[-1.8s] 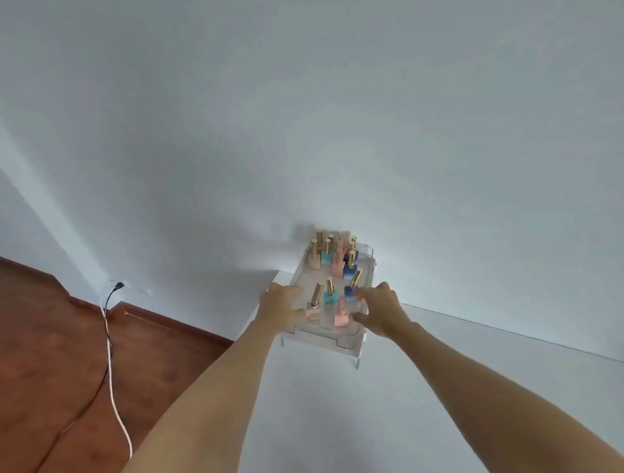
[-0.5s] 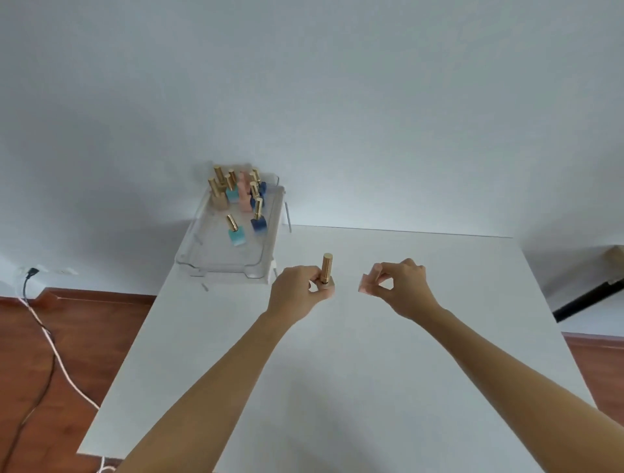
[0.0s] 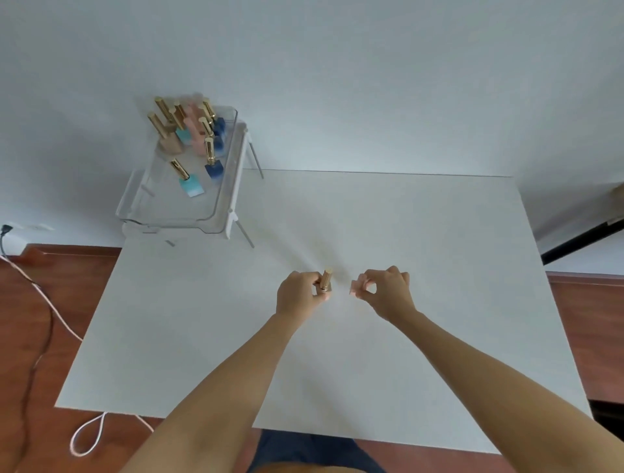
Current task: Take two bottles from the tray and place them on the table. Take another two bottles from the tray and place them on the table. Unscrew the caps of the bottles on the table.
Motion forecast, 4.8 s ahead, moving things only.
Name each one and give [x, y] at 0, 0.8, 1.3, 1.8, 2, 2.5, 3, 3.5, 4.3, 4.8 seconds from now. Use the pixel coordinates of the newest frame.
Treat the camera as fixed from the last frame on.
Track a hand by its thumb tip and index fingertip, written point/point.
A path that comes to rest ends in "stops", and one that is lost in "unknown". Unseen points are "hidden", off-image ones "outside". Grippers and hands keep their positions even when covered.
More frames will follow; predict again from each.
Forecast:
turquoise nail polish bottle with gold cap: [188, 181] [188, 181] [188, 181] [192, 180] [183, 165] [267, 244] [311, 326] [312, 332] stops
dark blue nail polish bottle with gold cap: [213, 163] [213, 163] [213, 163] [214, 165] [213, 144] [329, 234] [358, 325] [350, 327] stops
left hand: [327, 294]/[324, 291] [237, 234]/[244, 211] [188, 195]/[166, 167] [198, 189]/[189, 181] [188, 174]/[181, 166] [273, 258]/[263, 239] [314, 335]/[306, 319] [313, 339]/[311, 325] [331, 297]/[323, 286] [322, 292]/[315, 287]
right hand: [357, 289]/[361, 293] [338, 212]/[332, 196] [205, 173]/[209, 139] [205, 175]/[220, 165] [204, 155]/[219, 146] [324, 250]/[326, 241] [353, 337]/[351, 332] [346, 338]/[344, 327] [327, 275]/[322, 270] [337, 279]/[328, 273]

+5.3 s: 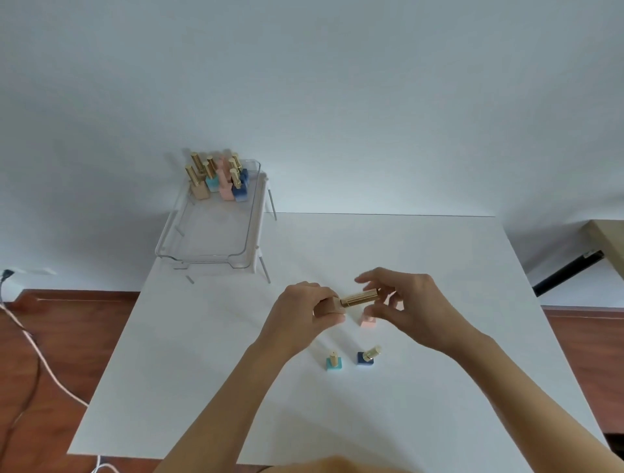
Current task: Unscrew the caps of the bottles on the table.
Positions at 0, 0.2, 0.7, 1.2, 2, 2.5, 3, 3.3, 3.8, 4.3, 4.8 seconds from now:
beige nail polish bottle with gold cap: [341, 303] [344, 304] [347, 309] [346, 313] [358, 305] [398, 296] [390, 301] stops
pink nail polish bottle with pink cap: [369, 320] [369, 320] [369, 320] [369, 320] [369, 320] [369, 320] [364, 315] [359, 299] [364, 292] [364, 295] [368, 298]
left hand: [345, 311]/[339, 307] [349, 313]/[344, 306] [352, 317]/[348, 308] [353, 321]/[348, 313] [364, 314]/[356, 308] [359, 330]/[357, 307] [367, 328]/[362, 320] [360, 308]/[354, 307] [367, 306]/[362, 296] [368, 308]/[366, 298] [372, 312]/[368, 303]
right hand: [363, 307]/[359, 290] [363, 284]/[378, 302] [368, 284]/[389, 319] [360, 302]/[371, 315] [376, 295]/[378, 302] [402, 287]/[403, 287] [391, 298]/[395, 296] [385, 293]/[380, 265] [385, 283]/[386, 290] [384, 293]/[383, 291] [392, 292]/[391, 297]

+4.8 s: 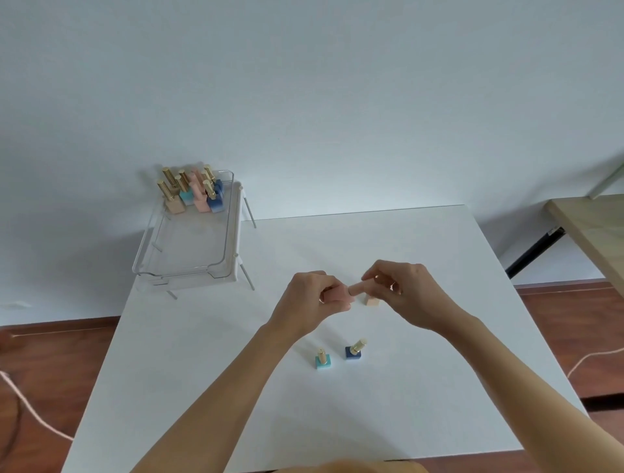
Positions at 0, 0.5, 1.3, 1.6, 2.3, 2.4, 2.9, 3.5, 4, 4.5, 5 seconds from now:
pink nail polish bottle with pink cap: [346, 292] [353, 293] [375, 303] [376, 312] stops
turquoise nail polish bottle with gold cap: [323, 360] [323, 360] [323, 360] [323, 360] [319, 326] [323, 312] [331, 291] [342, 287] [348, 288] [355, 294] [388, 313]
left hand: [351, 305]/[346, 296] [358, 306]/[354, 297] [316, 327]/[337, 307] [322, 382]/[323, 348] [327, 336]/[321, 327] [331, 323]/[323, 312] [339, 301]/[331, 292] [346, 297]/[341, 287] [352, 299]/[347, 288] [357, 305]/[350, 296] [360, 338]/[354, 307]
right hand: [367, 283]/[367, 288] [369, 286]/[370, 290] [382, 296]/[388, 300] [378, 308]/[386, 311] [349, 311]/[341, 291] [336, 311]/[324, 292] [351, 281]/[343, 274] [359, 282]/[352, 273] [366, 283]/[361, 277] [370, 286]/[369, 283] [398, 308]/[401, 307]

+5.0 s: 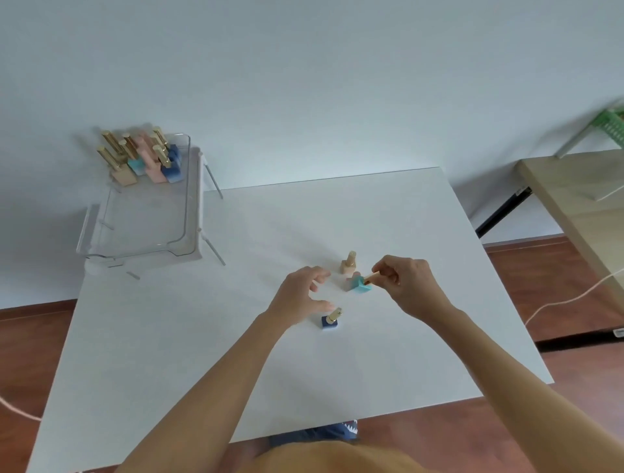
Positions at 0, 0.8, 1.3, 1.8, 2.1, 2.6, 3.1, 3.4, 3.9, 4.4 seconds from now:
turquoise nail polish bottle with gold cap: [363, 283] [359, 304] stops
dark blue nail polish bottle with gold cap: [331, 319] [326, 314] [323, 287] [316, 263] [313, 259] [320, 263] [332, 264] [339, 265] [366, 269] [402, 275]
left hand: [335, 309]/[329, 278] [328, 327]/[325, 322] [325, 297]/[319, 294] [317, 272]/[312, 270] [315, 268]/[311, 265] [322, 273]/[318, 270] [332, 275]/[331, 268] [340, 275]/[340, 267] [367, 277]/[357, 274] [352, 275]/[352, 280]
right hand: [372, 277]/[375, 275] [358, 303]/[362, 293] [342, 274]/[337, 274] [321, 243]/[351, 258] [327, 254]/[324, 244] [337, 252]/[336, 251] [343, 248]/[364, 263] [357, 257]/[356, 256] [378, 260]/[384, 263] [413, 268]/[416, 270]

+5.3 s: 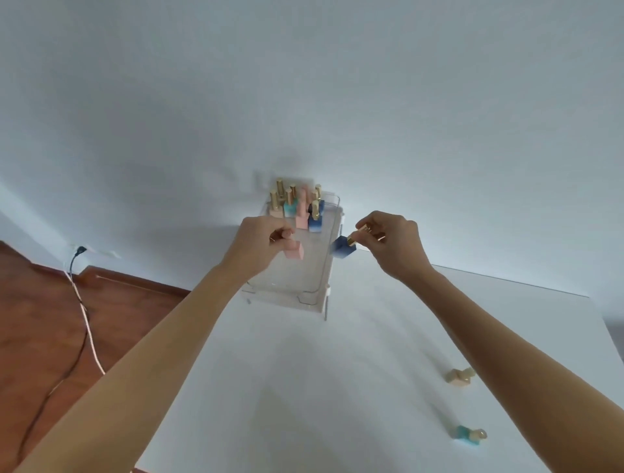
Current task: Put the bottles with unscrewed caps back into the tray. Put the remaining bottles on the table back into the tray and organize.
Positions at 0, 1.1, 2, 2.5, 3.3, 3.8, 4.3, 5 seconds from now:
beige nail polish bottle with gold cap: [460, 376] [460, 376] [460, 376] [460, 376] [458, 372] [423, 353] [279, 250] [273, 213]
pink nail polish bottle with pink cap: [293, 246] [302, 226] [301, 219] stops
turquoise nail polish bottle with gold cap: [470, 435] [470, 435] [470, 435] [470, 435] [470, 435] [465, 390] [344, 255] [282, 235]
dark blue nail polish bottle with gold cap: [346, 245] [318, 226] [311, 219] stops
left hand: [293, 245]/[288, 238] [297, 228]/[306, 202] [294, 224]/[304, 194] [396, 266]/[406, 241] [475, 383]/[473, 378] [431, 351]/[431, 346] [273, 245]/[276, 237] [269, 212]/[272, 205]
right hand: [356, 234]/[358, 234] [321, 229]/[318, 200] [314, 221]/[326, 192] [469, 282]/[480, 264] [478, 444]/[479, 426] [473, 390]/[479, 393] [348, 253]/[351, 248] [281, 231]/[282, 226]

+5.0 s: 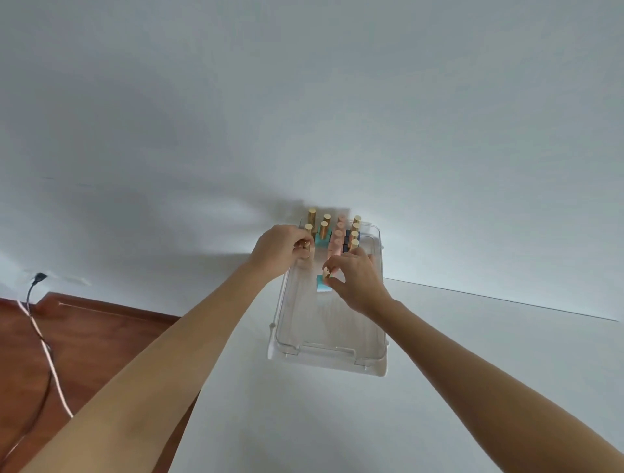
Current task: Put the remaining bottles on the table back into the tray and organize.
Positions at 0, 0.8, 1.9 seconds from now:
turquoise nail polish bottle with gold cap: [324, 280] [321, 252] [323, 246]
left hand: [307, 252]/[310, 243] [314, 263]/[313, 203] [319, 254]/[319, 233]
right hand: [325, 276]/[324, 268] [327, 266]/[341, 221] [337, 262]/[346, 216]

